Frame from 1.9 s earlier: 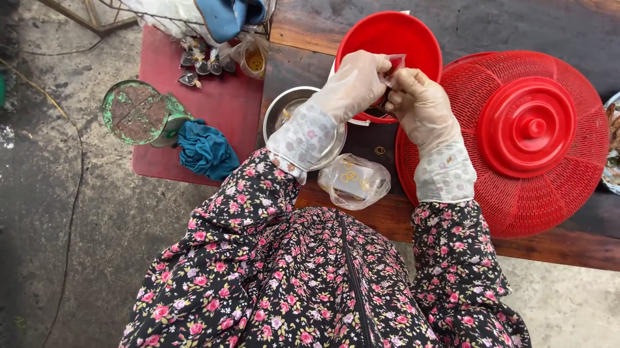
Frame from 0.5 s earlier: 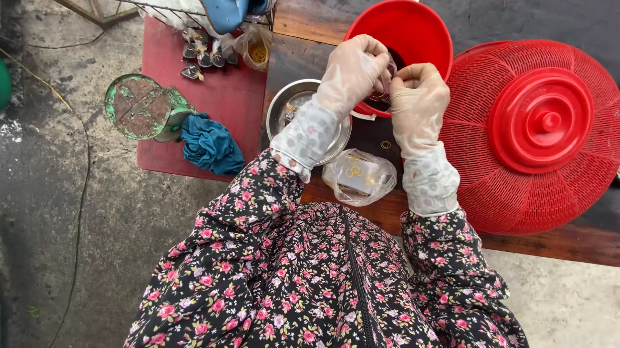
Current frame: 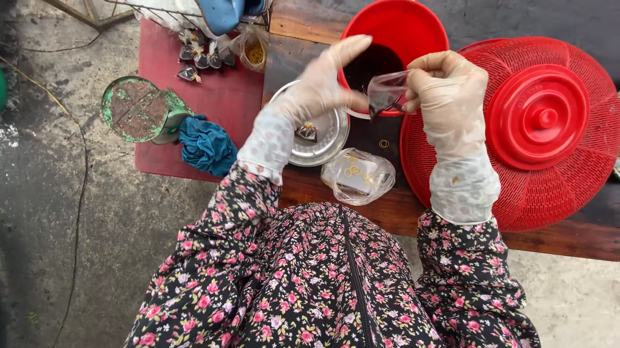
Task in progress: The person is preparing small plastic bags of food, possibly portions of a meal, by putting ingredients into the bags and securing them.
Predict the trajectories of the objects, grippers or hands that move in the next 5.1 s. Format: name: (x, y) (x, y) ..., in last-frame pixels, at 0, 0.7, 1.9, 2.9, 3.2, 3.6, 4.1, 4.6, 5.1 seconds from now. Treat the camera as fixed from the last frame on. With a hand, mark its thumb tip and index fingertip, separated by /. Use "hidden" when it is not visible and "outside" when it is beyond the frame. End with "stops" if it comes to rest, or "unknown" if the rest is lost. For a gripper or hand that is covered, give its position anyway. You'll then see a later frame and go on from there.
small clear sauce bag: (386, 94) (393, 97) (411, 99) (397, 97) (397, 87) (427, 76) (395, 112) (369, 120) (369, 125)
left hand: (369, 100)/(371, 51) (407, 99)/(417, 84) (420, 87)/(425, 68) (425, 94)/(432, 73) (424, 76)/(418, 65) (441, 51)/(438, 61) (434, 88)/(431, 91) (398, 122)/(416, 85) (402, 107)/(397, 112)
right hand: (415, 72)/(414, 66) (392, 90)/(400, 82) (418, 76)/(429, 63) (428, 74)/(431, 63) (427, 72)/(431, 62) (445, 79)/(450, 53) (406, 97)/(386, 112) (419, 113)/(402, 90) (430, 97)/(435, 72)

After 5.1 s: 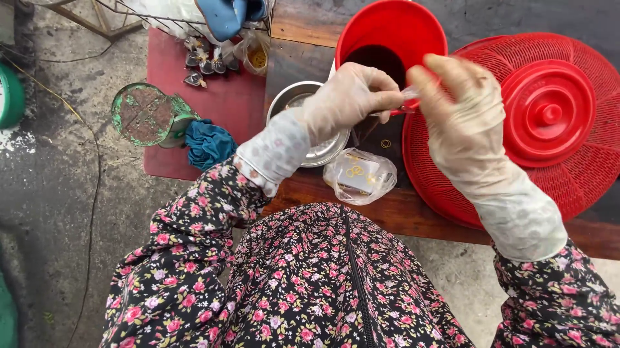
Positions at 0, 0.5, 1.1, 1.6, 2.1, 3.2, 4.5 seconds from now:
small clear sauce bag: (368, 124) (398, 106) (371, 123) (366, 124) (369, 128) (352, 137) (471, 125)
yellow rubber band: (386, 143) (386, 143) (386, 143) (386, 143) hidden (386, 142) (448, 126)
left hand: (402, 104)/(397, 109) (400, 103)/(397, 101) (379, 113)/(378, 110) (376, 106)/(377, 102) (374, 114)/(377, 103) (353, 130)/(349, 122) (464, 96)/(452, 92)
right hand: (427, 92)/(432, 66) (415, 98)/(415, 77) (385, 106)/(388, 101) (378, 117)/(371, 112) (373, 119)/(375, 113) (388, 139)/(393, 139) (436, 162)/(428, 179)

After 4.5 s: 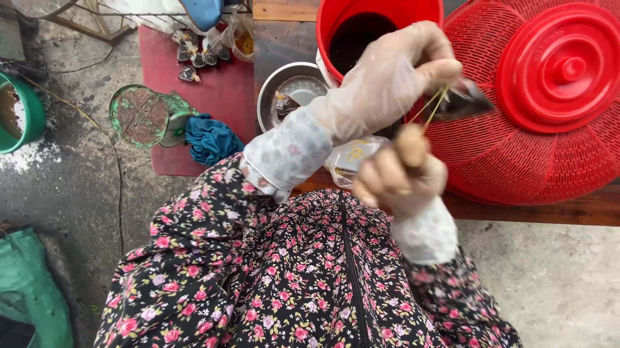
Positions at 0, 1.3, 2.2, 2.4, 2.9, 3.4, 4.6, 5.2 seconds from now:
small clear sauce bag: (463, 101) (366, 103) (376, 85) (373, 97) (357, 82) (357, 105) (313, 97) (321, 106)
yellow rubber band: (432, 106) (371, 95) (368, 88) (358, 99) (356, 99) (350, 82) hidden hidden
clear plastic bag of packing supplies: (355, 160) (355, 160) (355, 160) (355, 160) (355, 160) (355, 160) (355, 160) (377, 162)
left hand: (452, 69)/(439, 65) (365, 83)/(363, 89) (355, 87)/(361, 93) (356, 85)/(362, 91) (350, 80)/(354, 84) (351, 87)/(349, 95) (318, 93)/(315, 87) (358, 158)/(339, 146)
right hand: (423, 146)/(417, 165) (399, 91)/(387, 96) (366, 97)/(362, 93) (370, 99)/(368, 98) (351, 122)/(357, 123) (360, 81)/(364, 65) (372, 129)/(367, 124) (376, 175)/(385, 169)

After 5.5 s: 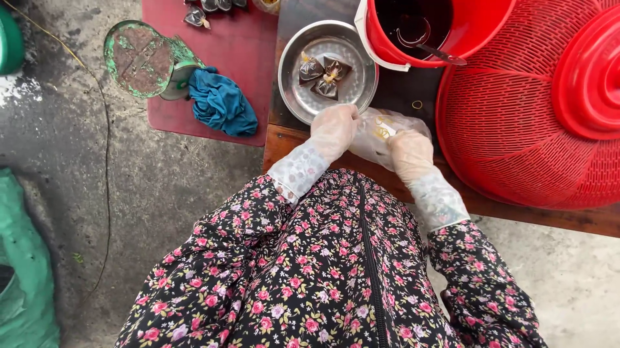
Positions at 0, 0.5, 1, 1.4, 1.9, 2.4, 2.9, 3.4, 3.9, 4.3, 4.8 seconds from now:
small clear sauce bag: hidden hidden (401, 146) (383, 127) (401, 111) (396, 135) (378, 157) (396, 87) (382, 74) (372, 65) (374, 37)
left hand: (360, 122)/(354, 123) (357, 119)/(350, 120) (398, 134)/(400, 126) (372, 114)/(368, 108) (390, 122)/(381, 124) (410, 108)/(413, 101) (391, 141)/(379, 122) (398, 65)/(379, 63) (367, 81)/(371, 66) (367, 59)/(374, 53) (343, 37)/(360, 12)
right hand: (393, 145)/(396, 146) (399, 136)/(402, 134) (414, 125)/(411, 133) (425, 110)/(405, 109) (421, 111)/(420, 109) (413, 112)/(419, 108) (430, 147)/(424, 143) (402, 76)/(398, 55) (382, 69)/(376, 68) (381, 47)/(400, 42) (391, 86)/(393, 85)

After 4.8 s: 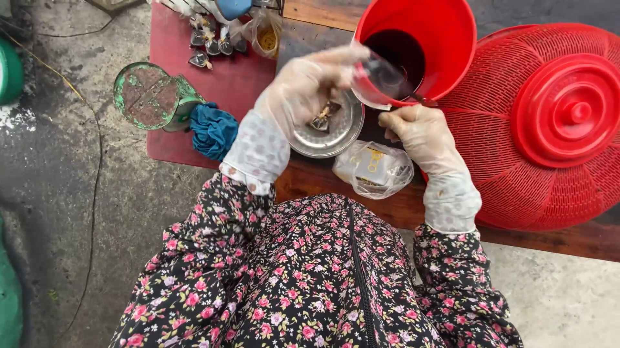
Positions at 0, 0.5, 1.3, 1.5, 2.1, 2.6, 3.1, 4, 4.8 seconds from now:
small clear sauce bag: (373, 73) (363, 11) (401, 23) (397, 22) (350, 5) (397, 33) (409, 81) (415, 61) (418, 63)
metal ladle: (415, 96) (426, 86) (440, 96) (429, 101) (443, 93) (476, 101) (515, 106) (477, 108) (437, 105)
red plastic bucket: (415, 44) (427, 48) (450, 67) (450, 66) (429, 52) stops
left hand: (347, 73)/(362, 53) (376, 25)/(356, 2) (412, 41)/(410, 3) (410, 38)/(409, 5) outside/(351, 12) (388, 34)/(396, 28) (408, 88)/(407, 75) (409, 80)/(412, 56) (410, 82)/(414, 51)
right hand: (386, 116)/(388, 116) (432, 80)/(446, 72) (445, 119)/(447, 107) (458, 120)/(455, 112) (500, 111)/(490, 103) (544, 117)/(530, 107) (583, 126)/(567, 114) (455, 174)/(464, 162) (447, 93)/(457, 84)

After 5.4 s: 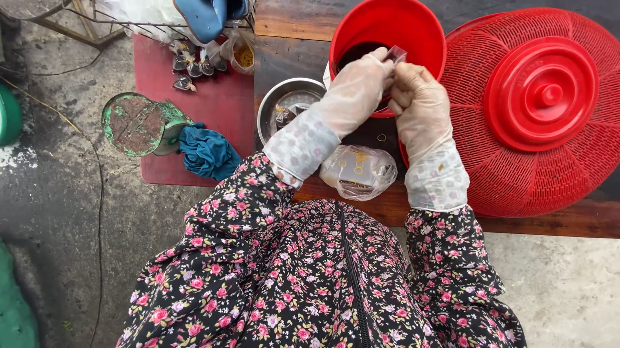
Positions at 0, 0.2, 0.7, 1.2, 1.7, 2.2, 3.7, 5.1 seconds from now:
small clear sauce bag: (392, 62) (397, 69) (391, 87) (382, 83) (382, 81) (392, 98) (397, 96) (399, 80)
metal ladle: (365, 60) (354, 43) stops
left hand: (392, 71)/(391, 66) (391, 85)/(391, 76) (388, 84)/(387, 84) (380, 67)/(381, 55) (380, 64)/(380, 64) (364, 114)/(356, 41) (406, 81)/(404, 70) (418, 56)/(418, 55)
right hand: (404, 67)/(404, 73) (411, 67)/(417, 78) (407, 75)/(409, 74) (394, 86)/(399, 81) (393, 84)/(397, 81) (415, 81)/(414, 74) (417, 91)/(422, 83) (407, 66)/(430, 39)

